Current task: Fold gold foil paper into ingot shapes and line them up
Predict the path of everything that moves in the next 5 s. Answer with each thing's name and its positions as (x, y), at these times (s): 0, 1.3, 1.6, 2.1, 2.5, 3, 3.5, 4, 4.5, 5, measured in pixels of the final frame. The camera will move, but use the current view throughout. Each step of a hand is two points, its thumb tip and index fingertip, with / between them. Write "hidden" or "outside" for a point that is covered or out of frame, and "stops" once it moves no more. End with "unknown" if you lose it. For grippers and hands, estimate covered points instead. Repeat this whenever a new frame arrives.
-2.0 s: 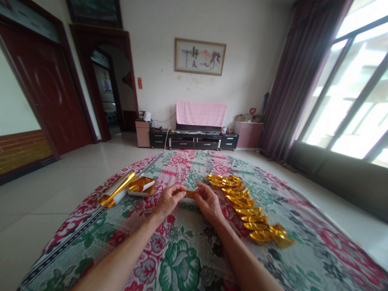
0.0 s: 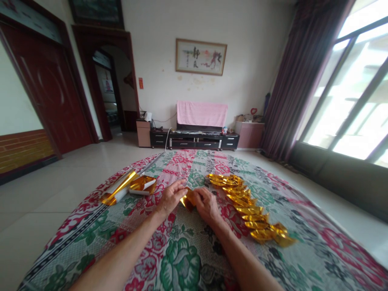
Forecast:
left hand: (187, 190)/(186, 181) (184, 192)/(187, 189) (190, 198)/(192, 198) (194, 204)/(192, 203) (194, 207)/(191, 203) (192, 201)/(191, 202) (189, 201)/(192, 201) (185, 198)/(190, 199) (183, 197)/(187, 198) (192, 201)/(187, 198)

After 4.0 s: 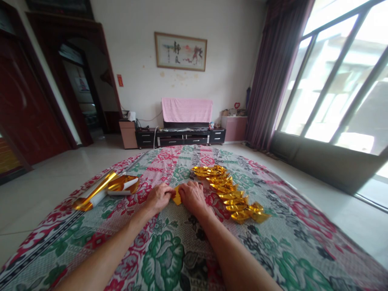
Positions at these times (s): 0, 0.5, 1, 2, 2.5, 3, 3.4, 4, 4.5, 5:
gold foil paper sheet: (177, 196) (176, 195) (176, 194) (176, 188) (178, 193) (178, 194) (178, 195) (178, 196) (174, 189) (174, 189)
left hand: (170, 193)/(175, 193) (167, 192)/(173, 193) (176, 195)/(172, 193) (169, 192)/(175, 189) (172, 191)/(174, 180) (172, 191)/(174, 179) (172, 192)/(174, 180) (173, 193)/(174, 181) (167, 186)/(168, 173) (168, 185)/(169, 173)
right hand: (181, 189)/(181, 191) (181, 189)/(182, 191) (181, 189)/(181, 191) (180, 186)/(179, 183) (176, 190)/(175, 187) (175, 190)/(174, 190) (175, 190)/(174, 195) (176, 191)/(173, 194) (181, 183)/(174, 188) (178, 187)/(175, 189)

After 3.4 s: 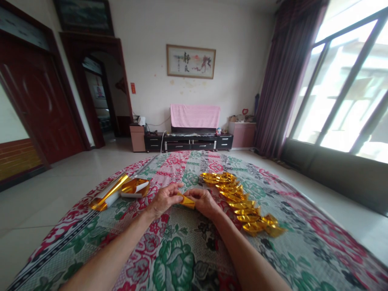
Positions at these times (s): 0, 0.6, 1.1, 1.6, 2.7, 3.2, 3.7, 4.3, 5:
gold foil paper sheet: (188, 201) (188, 202) (184, 195) (184, 194) (184, 194) (183, 197) (185, 200) (184, 200) (182, 200)
left hand: (182, 198)/(183, 185) (183, 198)/(184, 186) (178, 191)/(178, 178) (178, 191)/(179, 179) (179, 190)/(180, 186) (179, 193)/(181, 190) (179, 196)/(183, 195) (180, 197)/(181, 198) (173, 198)/(180, 198)
right hand: (186, 196)/(184, 200) (186, 197)/(183, 200) (191, 189)/(184, 193) (189, 193)/(185, 195) (190, 192)/(185, 195) (191, 194)/(187, 196) (191, 196)/(188, 199) stops

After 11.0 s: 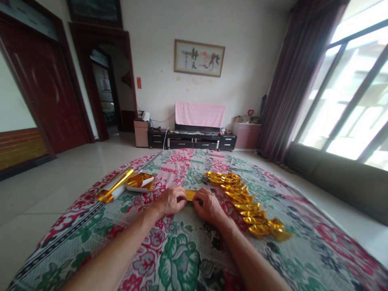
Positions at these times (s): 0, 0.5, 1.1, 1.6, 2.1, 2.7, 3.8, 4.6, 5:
gold foil paper sheet: (190, 196) (190, 195) (193, 195) (195, 186) (197, 185) (196, 191) stops
left hand: (185, 200)/(187, 202) (184, 196)/(185, 200) (184, 193)/(189, 196) (189, 184)/(192, 182) (192, 186)/(196, 184) (193, 187)/(193, 193) (196, 185)/(197, 187) (194, 180)/(194, 188) (197, 182)/(199, 186)
right hand: (196, 200)/(194, 203) (197, 196)/(195, 201) (198, 193)/(196, 184) (196, 185)/(195, 180) (196, 184)/(196, 180) (195, 183)/(194, 184) (200, 184)/(199, 183) (200, 185)/(200, 180) (201, 185)/(200, 179)

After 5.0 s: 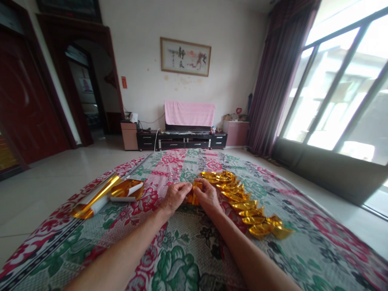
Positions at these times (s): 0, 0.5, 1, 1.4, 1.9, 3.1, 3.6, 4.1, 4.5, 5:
left hand: (192, 185)/(194, 188) (191, 184)/(192, 187) (191, 185)/(192, 188) (191, 185)/(191, 188) (192, 186)/(192, 189) (194, 191)/(196, 194) stops
right hand: (195, 187)/(194, 181) (193, 187)/(193, 182) (194, 187)/(192, 183) (194, 186)/(192, 185) (195, 184)/(192, 187) (199, 180)/(198, 185) stops

